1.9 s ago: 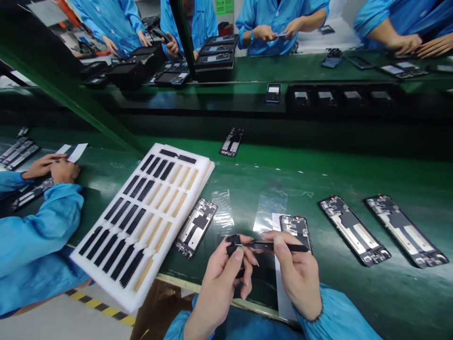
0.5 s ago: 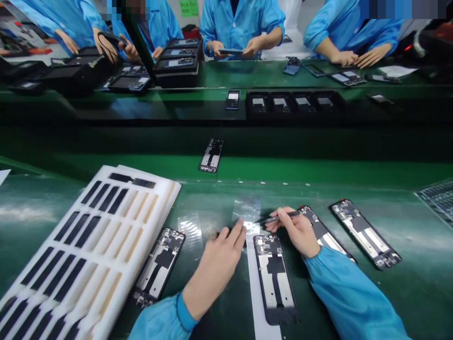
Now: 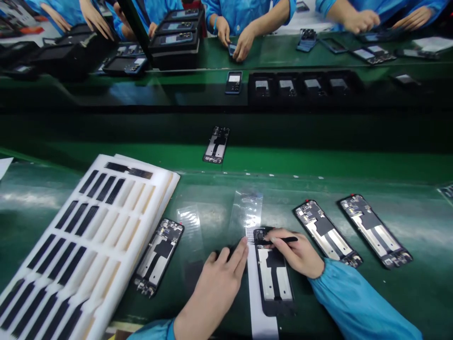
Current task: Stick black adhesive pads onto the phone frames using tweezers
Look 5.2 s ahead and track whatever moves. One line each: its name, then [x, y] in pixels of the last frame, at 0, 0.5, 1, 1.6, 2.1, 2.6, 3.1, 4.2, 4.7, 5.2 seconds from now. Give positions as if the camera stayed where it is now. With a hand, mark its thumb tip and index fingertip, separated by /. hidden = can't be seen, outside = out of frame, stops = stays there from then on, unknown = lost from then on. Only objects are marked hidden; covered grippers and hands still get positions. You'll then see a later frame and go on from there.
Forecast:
black tweezers: [279, 240] [276, 242] [272, 243] [276, 238] [307, 221] [284, 229] [285, 233] hidden hidden hidden
black and silver phone frame: [273, 270] [273, 270] [273, 270] [273, 270] [273, 270] [273, 270] [273, 270] hidden [355, 156] [355, 156]
black and silver phone frame: [217, 144] [217, 144] [217, 144] [217, 144] [217, 144] [217, 144] [217, 144] [217, 144] [258, 145] [268, 258]
black flex cable strip: hidden hidden hidden [257, 294] [251, 280] hidden hidden hidden hidden hidden
left hand: [224, 270]/[247, 248] [224, 271]/[246, 246] [223, 273]/[246, 247] [240, 305]/[258, 276] [233, 277]/[255, 257] [224, 263]/[244, 245] [211, 273]/[231, 249] [209, 268]/[230, 251] [189, 263]/[201, 250] [220, 262]/[237, 252]
right hand: [273, 239]/[265, 241] [270, 242]/[262, 244] [268, 242]/[259, 244] [277, 233]/[265, 235] [318, 214]/[294, 216] [286, 224]/[271, 227] [281, 229]/[271, 232] unknown

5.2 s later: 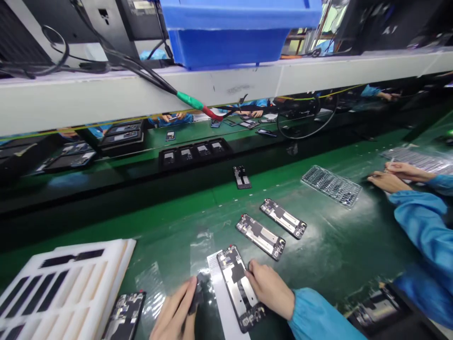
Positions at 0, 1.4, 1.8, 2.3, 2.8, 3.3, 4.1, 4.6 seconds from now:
black tweezers: hidden [234, 259] [217, 250] [231, 258] stops
left hand: [185, 306]/[193, 281] [262, 339]/[264, 316] [254, 337]/[259, 307] outside/[262, 314] outside/[263, 315] outside/[261, 313] [206, 321]/[218, 282] [205, 324]/[217, 281]
right hand: [249, 272]/[250, 277] [235, 237]/[230, 261] [209, 247]/[213, 256] [226, 253]/[227, 261] [229, 259]/[227, 266] [230, 262]/[225, 267] [229, 262]/[224, 268] [229, 259]/[224, 262]

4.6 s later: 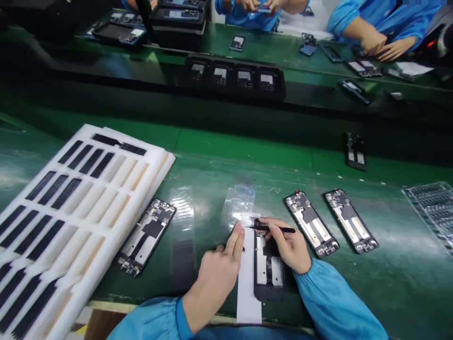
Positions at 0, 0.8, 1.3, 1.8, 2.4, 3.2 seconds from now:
black tweezers: [273, 229] [273, 233] [274, 232] [288, 226] [288, 226] hidden
left hand: [220, 257]/[240, 231] [222, 256]/[240, 231] [221, 257]/[241, 232] [220, 258]/[241, 232] [222, 264]/[245, 240] [236, 307]/[260, 287]
right hand: [270, 225]/[259, 222] [271, 229]/[261, 227] [272, 229]/[261, 226] [287, 220]/[275, 220] [287, 220]/[275, 223] unknown

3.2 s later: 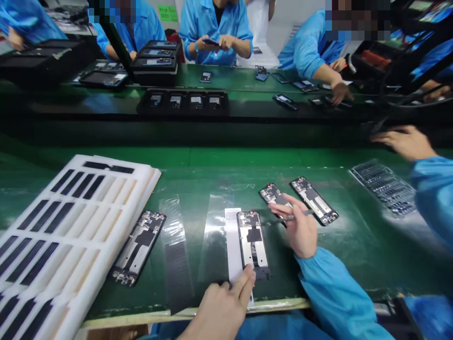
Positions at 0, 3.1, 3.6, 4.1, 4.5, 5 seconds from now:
black tweezers: hidden hidden hidden [284, 214] [270, 222] [245, 235]
black and silver phone frame: [253, 246] [253, 246] [255, 160] [242, 138] stops
black and silver phone frame: [279, 204] [279, 204] [279, 204] [281, 214] [265, 237] [263, 235]

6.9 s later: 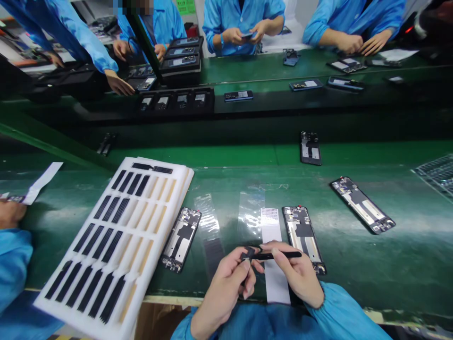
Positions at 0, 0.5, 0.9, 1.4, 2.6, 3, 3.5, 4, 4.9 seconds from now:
black tweezers: [277, 255] [283, 254] [297, 224] [291, 221] [279, 178] [279, 179] [277, 178] [275, 187] [280, 183]
black flex cable strip: [247, 257] [247, 259] hidden hidden [240, 198] [240, 198] [247, 196] [256, 194] [255, 195]
left hand: [252, 257]/[258, 256] [247, 254]/[254, 249] [246, 245]/[261, 228] [253, 240]/[264, 223] [241, 206]/[256, 191] [242, 206]/[256, 190] [249, 196]/[255, 188] [264, 192]/[265, 200] [263, 194]/[264, 199]
right hand: [274, 251]/[260, 250] [284, 245]/[272, 244] [296, 221]/[286, 222] [288, 219]/[279, 220] [276, 173]/[271, 181] [275, 174]/[269, 182] [278, 173]/[270, 177] [273, 183]/[265, 187] [279, 178]/[271, 185]

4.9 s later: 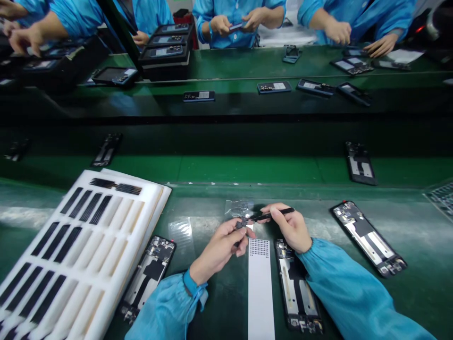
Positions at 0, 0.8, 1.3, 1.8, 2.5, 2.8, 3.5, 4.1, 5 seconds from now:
black tweezers: [273, 213] [273, 216] [270, 216] [243, 244] [200, 286] [205, 291] [208, 335] [212, 334] [258, 283]
black flex cable strip: [241, 228] [238, 227] [235, 228] [207, 302] hidden hidden outside outside hidden
left hand: [250, 228]/[253, 231] [248, 223]/[248, 231] [247, 223]/[245, 232] [208, 314]/[213, 289] [163, 338]/[184, 294] [169, 329]/[184, 299] outside/[187, 318] [169, 332]/[189, 312] [205, 319]/[227, 289]

